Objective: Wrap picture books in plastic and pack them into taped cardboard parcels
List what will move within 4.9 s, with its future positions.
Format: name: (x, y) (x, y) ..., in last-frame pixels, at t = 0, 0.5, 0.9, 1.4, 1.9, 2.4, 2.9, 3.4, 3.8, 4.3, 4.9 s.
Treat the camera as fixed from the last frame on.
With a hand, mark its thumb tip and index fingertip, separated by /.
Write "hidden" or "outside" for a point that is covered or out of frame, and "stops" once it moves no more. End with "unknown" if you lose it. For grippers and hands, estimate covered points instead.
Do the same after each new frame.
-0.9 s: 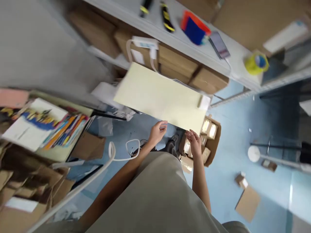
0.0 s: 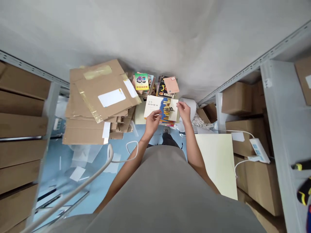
small pink picture book: (171, 85) (170, 86) (176, 84) (192, 135) (222, 173) (241, 197) (250, 200) (239, 201) (248, 203) (243, 202) (252, 207)
left hand: (162, 115)/(161, 112) (167, 105)/(166, 103) (166, 106)/(164, 105) (186, 139)/(184, 139) (211, 179)/(211, 178) (237, 193)/(227, 184) (241, 205)/(236, 197) (234, 194)/(224, 189) (239, 204)/(234, 199) (238, 196)/(228, 188) (239, 211)/(238, 204)
right hand: (177, 103)/(177, 103) (176, 92)/(175, 93) (180, 90)/(180, 91) (194, 145)/(193, 147) (217, 176)/(215, 171) (241, 204)/(231, 194) (244, 200)/(238, 192) (245, 208)/(231, 199) (243, 202)/(235, 193) (248, 210)/(233, 199) (247, 208)/(234, 200)

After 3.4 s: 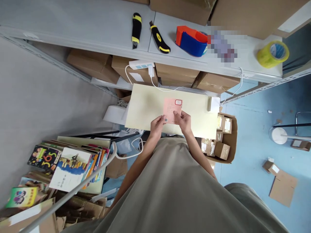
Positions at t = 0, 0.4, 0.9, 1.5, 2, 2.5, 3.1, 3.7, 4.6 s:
small pink picture book: (172, 111) (169, 108) (170, 110) (174, 104) (171, 115) (184, 135) (201, 205) (217, 223) (170, 121)
left hand: (165, 114)/(167, 117) (168, 116)/(169, 116) (164, 114)/(164, 116) (176, 118)/(173, 114) (164, 121)/(164, 120) (182, 143)/(181, 136) (188, 195)/(184, 182) (199, 206)/(200, 194) (174, 134)/(171, 129)
right hand: (174, 110)/(174, 116) (164, 113)/(165, 112) (174, 110)/(173, 115) (173, 110)/(172, 115) (176, 115)/(172, 116) (184, 134)/(179, 134) (201, 192)/(194, 181) (206, 207)/(198, 190) (172, 124)/(169, 123)

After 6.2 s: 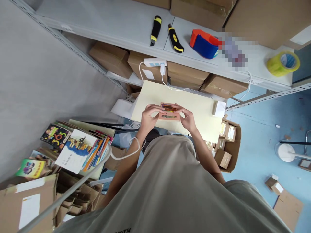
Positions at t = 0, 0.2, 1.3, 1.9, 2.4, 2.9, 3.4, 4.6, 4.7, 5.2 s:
small pink picture book: (170, 111) (167, 109) (161, 100) (147, 89) stops
translucent white plastic wrapping sheet: hidden hidden hidden (158, 111) (150, 113) (151, 110) (166, 106) (188, 119) (187, 118) (180, 117)
left hand: (163, 112)/(162, 113) (161, 110)/(157, 109) (162, 106)/(159, 96) (142, 95)/(145, 91) (135, 105)/(135, 106) (135, 104)/(137, 105) (143, 102)/(142, 104) (168, 119)/(167, 111) (165, 117)/(164, 111) (146, 96)/(145, 95)
right hand: (174, 113)/(174, 114) (174, 111)/(174, 106) (163, 95)/(157, 103) (149, 92)/(150, 92) (170, 112)/(174, 113) (172, 121)/(172, 121) (198, 116)/(200, 116) (179, 124)/(177, 121) (179, 124)/(177, 121) (147, 101)/(148, 96)

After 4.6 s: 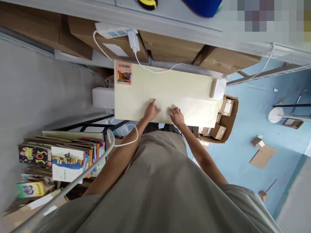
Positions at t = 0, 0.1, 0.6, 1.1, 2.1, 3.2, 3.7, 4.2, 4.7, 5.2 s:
small pink picture book: (123, 73) (123, 73) (123, 74) (123, 75) (200, 110) (197, 107) (195, 107) (197, 109) (195, 106) (186, 106)
translucent white plastic wrapping sheet: (182, 109) (180, 109) (172, 108) (172, 108) (172, 108) (207, 107) (205, 106) (206, 107) (200, 104) (190, 105)
left hand: (159, 110)/(156, 100) (155, 109)/(153, 101) (125, 85)/(123, 83) (122, 82)/(122, 87) (193, 117)/(193, 118) (204, 111)/(202, 114) (198, 109)/(199, 111) unknown
right hand: (172, 115)/(170, 110) (172, 115)/(170, 110) (128, 92)/(127, 85) (138, 97)/(137, 94) (205, 112)/(203, 114) (201, 116)/(198, 115) (202, 110)/(201, 112) (203, 111)/(204, 111) (196, 113)/(195, 109) (191, 113)/(191, 111)

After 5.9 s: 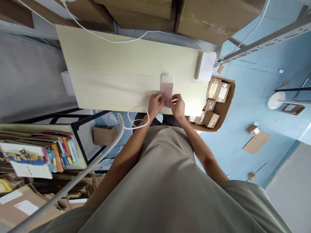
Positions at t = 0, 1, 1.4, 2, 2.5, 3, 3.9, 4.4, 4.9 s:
small pink picture book: (167, 91) (153, 90) stops
translucent white plastic wrapping sheet: (167, 89) (145, 90) (106, 103) (106, 103) (106, 103) (130, 90) (144, 94) (145, 94) (101, 100)
curved black and yellow utility knife: hidden outside outside (126, 30) (151, 102) (150, 89) (147, 109) (146, 119) outside
left hand: (163, 99)/(163, 94) (144, 90)/(147, 90) outside (132, 93)/(136, 92) (141, 94)/(144, 93) (140, 77)/(141, 79) (142, 77)/(141, 78) (139, 79)/(140, 79) outside
right hand: (169, 99)/(171, 98) (147, 104)/(146, 93) unknown

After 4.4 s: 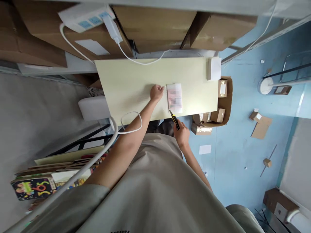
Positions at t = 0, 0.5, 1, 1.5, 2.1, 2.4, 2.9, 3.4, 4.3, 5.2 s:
small pink picture book: (174, 98) (174, 98) (174, 98) (174, 97) (184, 93) (193, 92) (185, 88) (162, 100) (123, 95) (118, 85)
translucent white plastic wrapping sheet: (174, 98) (169, 102) (169, 102) (175, 96) (192, 90) (211, 90) (208, 88) (169, 107) (101, 100) (103, 84)
curved black and yellow utility knife: (175, 120) outside outside outside stops
left hand: (162, 89)/(162, 89) (118, 18)/(126, 13) (128, 59)/(134, 54) (171, 102)/(171, 100) (183, 95)/(178, 97) (195, 91)/(189, 96) (195, 93)/(189, 94) (160, 107)/(158, 104) (114, 103)/(117, 104) (108, 112)/(103, 108)
right hand: (175, 124)/(175, 119) (131, 7)/outside outside (179, 98)/(180, 97) (190, 92)/(192, 94) (202, 90)/(200, 93) (190, 102)/(188, 92) (174, 102)/(170, 107) (127, 101)/(130, 95) (119, 85)/(119, 84)

